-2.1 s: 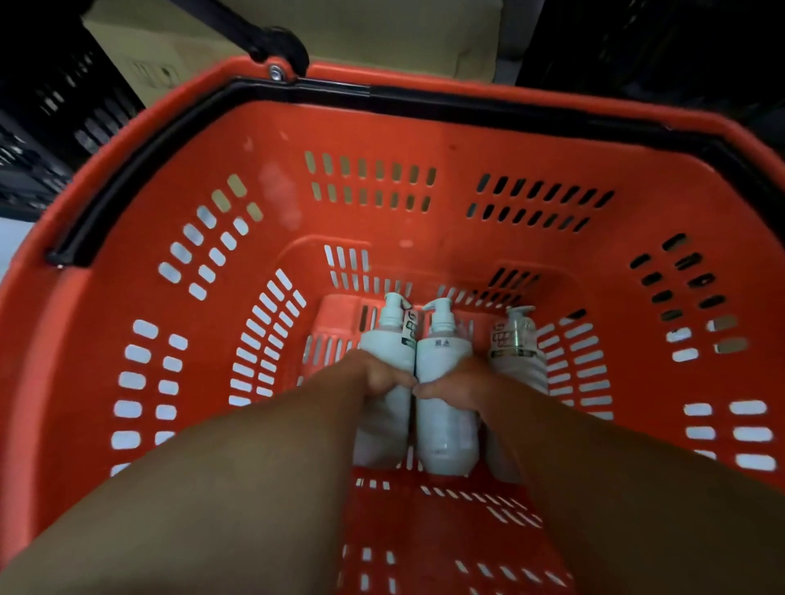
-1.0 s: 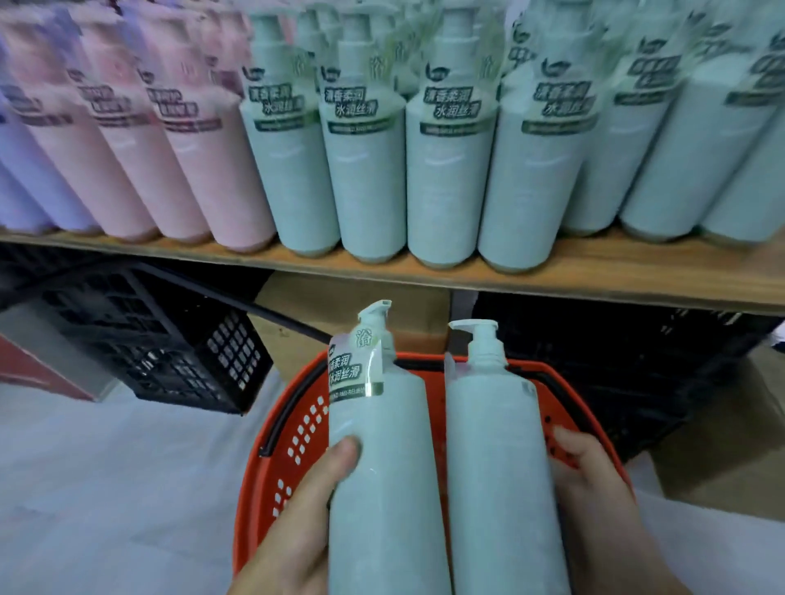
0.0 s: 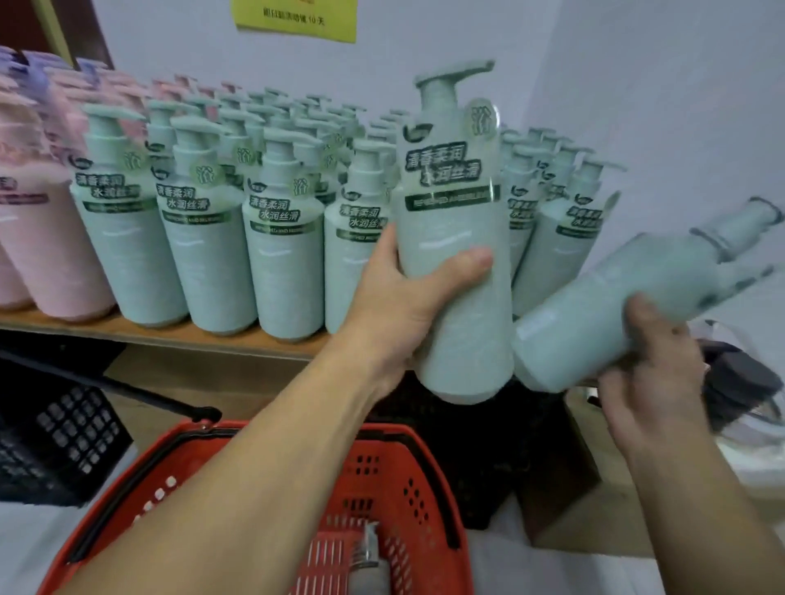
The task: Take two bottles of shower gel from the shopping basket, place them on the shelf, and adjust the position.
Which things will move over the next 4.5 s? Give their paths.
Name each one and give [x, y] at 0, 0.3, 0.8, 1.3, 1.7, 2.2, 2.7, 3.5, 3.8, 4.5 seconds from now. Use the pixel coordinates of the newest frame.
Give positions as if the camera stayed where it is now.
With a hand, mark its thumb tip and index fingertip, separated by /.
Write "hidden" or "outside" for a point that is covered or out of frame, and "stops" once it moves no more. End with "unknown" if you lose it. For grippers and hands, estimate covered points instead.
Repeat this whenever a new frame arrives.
green shower gel pump bottle: hidden [477, 256] [458, 270] [464, 263] [446, 264] [442, 263] [440, 264] [437, 264] [431, 269] [428, 269]
green shower gel pump bottle: hidden [560, 281] [534, 280] [526, 278] [511, 275] [510, 270] [508, 273] [508, 273] [504, 277] [501, 276]

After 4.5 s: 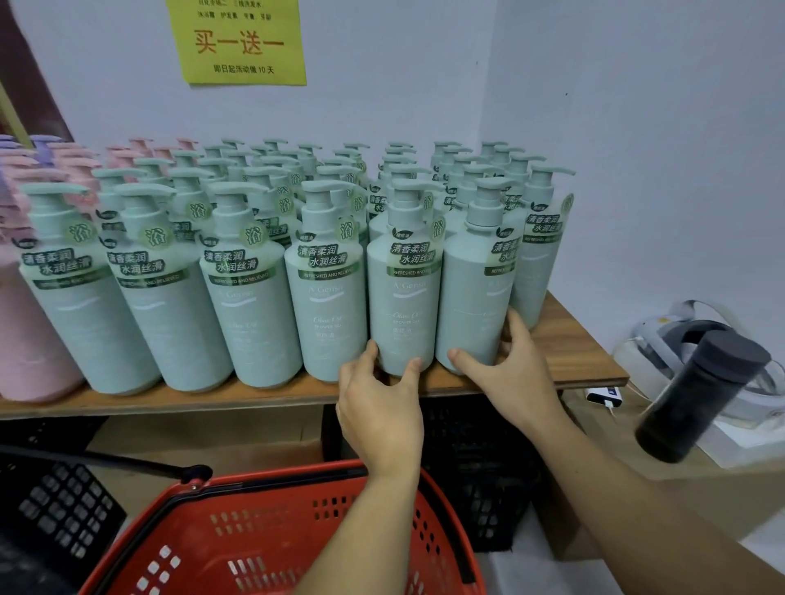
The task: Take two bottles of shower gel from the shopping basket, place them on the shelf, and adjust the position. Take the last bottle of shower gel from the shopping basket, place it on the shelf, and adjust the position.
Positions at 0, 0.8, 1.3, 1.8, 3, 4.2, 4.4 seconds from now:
green shower gel pump bottle: [404, 292] [395, 262] stops
green shower gel pump bottle: [476, 290] [494, 298] [494, 298] [494, 298] [494, 298] [475, 316] [481, 252]
green shower gel pump bottle: [376, 594] [376, 594] hidden hidden hidden [575, 180] [589, 128]
left hand: [419, 350]/[370, 335] [302, 176]/[302, 149] unknown
right hand: [446, 353]/[484, 299] [461, 357]/[515, 306] unknown

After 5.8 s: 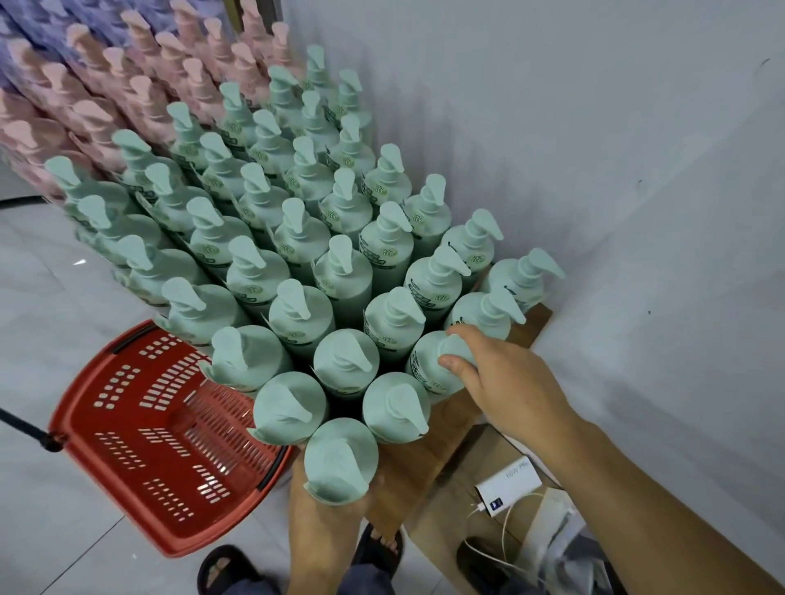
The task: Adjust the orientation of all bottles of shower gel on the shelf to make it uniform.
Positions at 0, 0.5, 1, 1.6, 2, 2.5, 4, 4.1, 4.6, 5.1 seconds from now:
green shower gel pump bottle: [290, 407] [290, 407] [290, 407] [292, 396] [291, 396] [282, 403] [274, 403] stops
left hand: [380, 482]/[339, 443] [394, 474]/[352, 455] [343, 513]/[320, 455] [312, 383]/[269, 377] [305, 385]/[269, 374] [297, 383]/[260, 363] [369, 346]/[349, 316] [369, 345]/[350, 315] [368, 344]/[348, 310] [258, 332]/[239, 303]
right hand: [441, 355]/[446, 325] [494, 304]/[498, 283] [539, 272]/[540, 241] [319, 361]/[327, 305] [331, 352]/[334, 308] [364, 317]/[375, 293] [467, 228]/[477, 200] [479, 226]/[493, 204] [472, 215]/[495, 194] [427, 195]/[444, 192]

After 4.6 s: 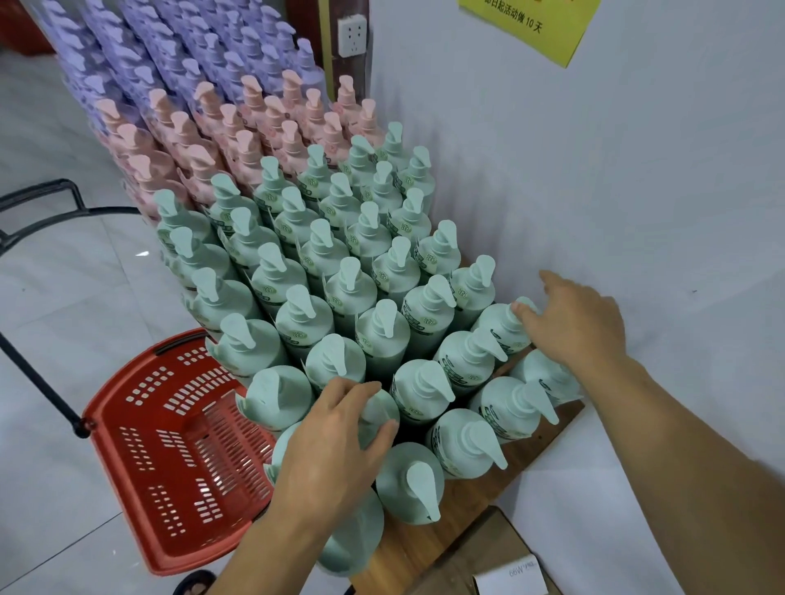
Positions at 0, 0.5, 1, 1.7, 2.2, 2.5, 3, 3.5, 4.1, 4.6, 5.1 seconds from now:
green shower gel pump bottle: [277, 397] [277, 397] [284, 395] [283, 397] [285, 395] [285, 395] [288, 412] stops
left hand: [396, 415]/[383, 376] [298, 382]/[286, 350] [285, 379]/[268, 361] [278, 364]/[267, 367] [280, 370]/[264, 364] [283, 368]/[257, 355] [347, 372]/[356, 353] [355, 375]/[361, 343] [249, 320]/[235, 309] [204, 279]/[191, 277] [261, 326]/[260, 306]
right hand: [516, 302]/[542, 284] [475, 272]/[492, 272] [474, 271]/[475, 248] [428, 298]/[423, 272] [381, 317]/[385, 297] [383, 321]/[382, 297] [380, 321]/[380, 297] [384, 321]/[380, 298] [286, 308]/[307, 295] [277, 255]/[310, 244] [339, 270]/[358, 264]

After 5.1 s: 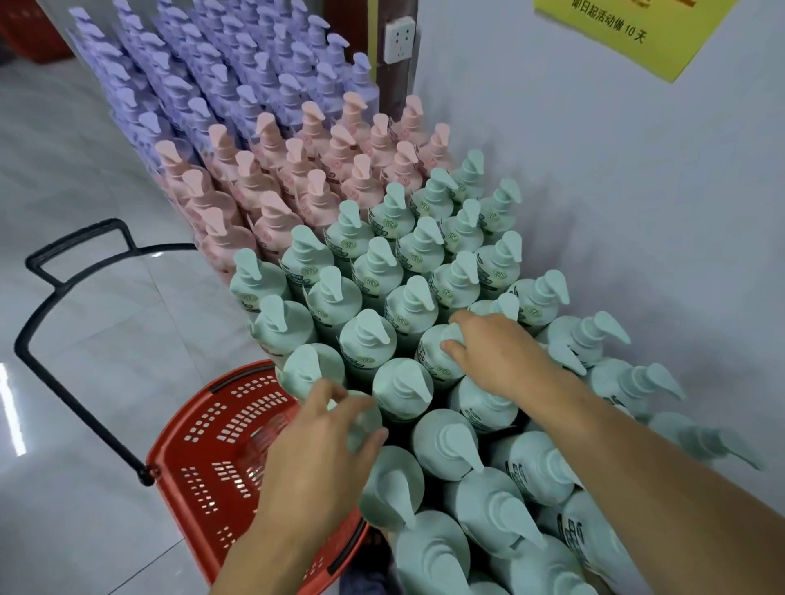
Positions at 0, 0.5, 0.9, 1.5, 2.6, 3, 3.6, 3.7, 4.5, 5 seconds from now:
left hand: [386, 424]/[379, 398] [380, 426]/[361, 392] [380, 432]/[362, 397] [387, 430]/[356, 391] [387, 436]/[359, 400] [389, 437]/[360, 397] [391, 429]/[361, 388] [385, 417]/[356, 389] [318, 360]/[308, 345] [317, 359]/[309, 342]
right hand: [444, 336]/[458, 324] [450, 341]/[455, 311] [471, 315]/[481, 289] [498, 308]/[518, 307] [546, 295]/[560, 278] [498, 251]/[516, 238] [505, 252]/[507, 225] [482, 246]/[493, 211] [439, 277]/[448, 238] [415, 297]/[414, 272]

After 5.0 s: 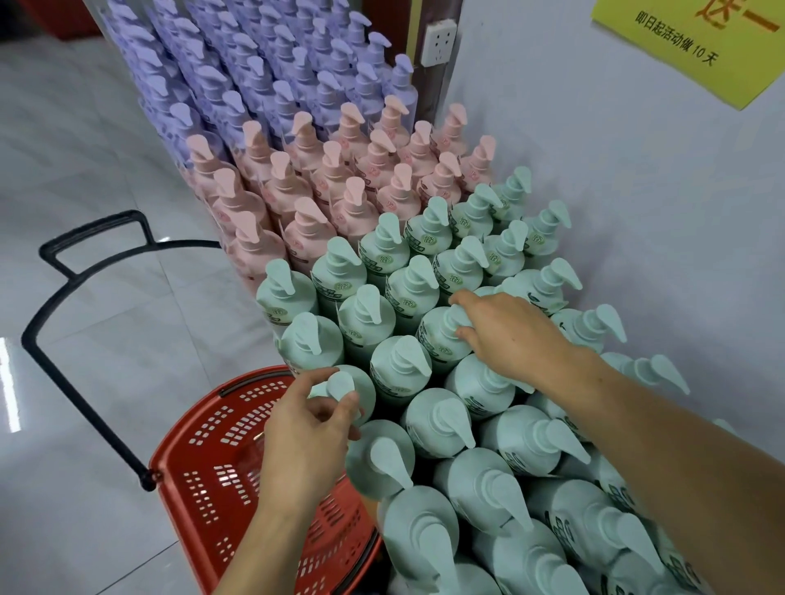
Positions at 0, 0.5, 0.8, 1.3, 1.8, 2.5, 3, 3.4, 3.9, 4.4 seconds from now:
left hand: [354, 389]/[345, 370] [311, 358]/[297, 356] [322, 322]/[299, 293] [321, 322]/[309, 305] [295, 264]/[280, 253] [289, 320]/[283, 307] [297, 324]/[291, 307] [264, 344]/[286, 341] [273, 340]/[282, 342] [348, 387]/[326, 357]
right hand: [456, 324]/[455, 297] [424, 288]/[432, 259] [349, 305]/[374, 284] [350, 309]/[368, 275] [328, 249]/[343, 234] [390, 207]/[405, 190] [375, 231]/[390, 207] [409, 274]/[420, 256] [412, 275]/[420, 253] [465, 262]/[472, 254]

